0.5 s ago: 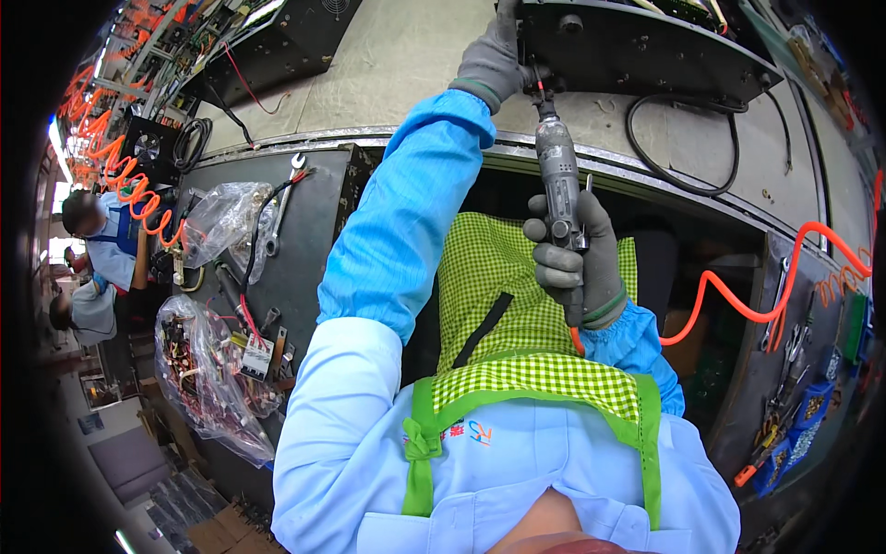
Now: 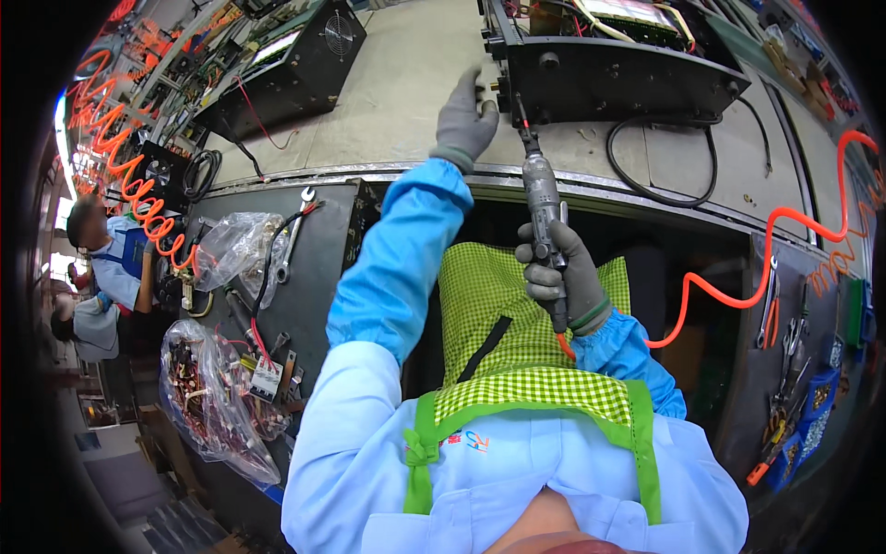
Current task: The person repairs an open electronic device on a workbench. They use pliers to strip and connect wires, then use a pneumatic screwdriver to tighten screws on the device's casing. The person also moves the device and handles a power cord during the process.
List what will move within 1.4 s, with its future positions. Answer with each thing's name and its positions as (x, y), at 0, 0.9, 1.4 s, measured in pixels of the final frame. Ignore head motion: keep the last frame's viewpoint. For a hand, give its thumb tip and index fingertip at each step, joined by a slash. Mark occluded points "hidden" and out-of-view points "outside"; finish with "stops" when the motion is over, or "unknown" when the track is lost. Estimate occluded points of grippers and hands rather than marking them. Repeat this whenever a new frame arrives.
gray pneumatic screwdriver: (544, 211) (554, 228) (546, 220)
left hand: (502, 104)/(477, 71) (515, 128)/(486, 102) (529, 134)/(485, 93)
right hand: (558, 223)/(527, 234) (556, 256)/(543, 250) (552, 238)/(535, 244)

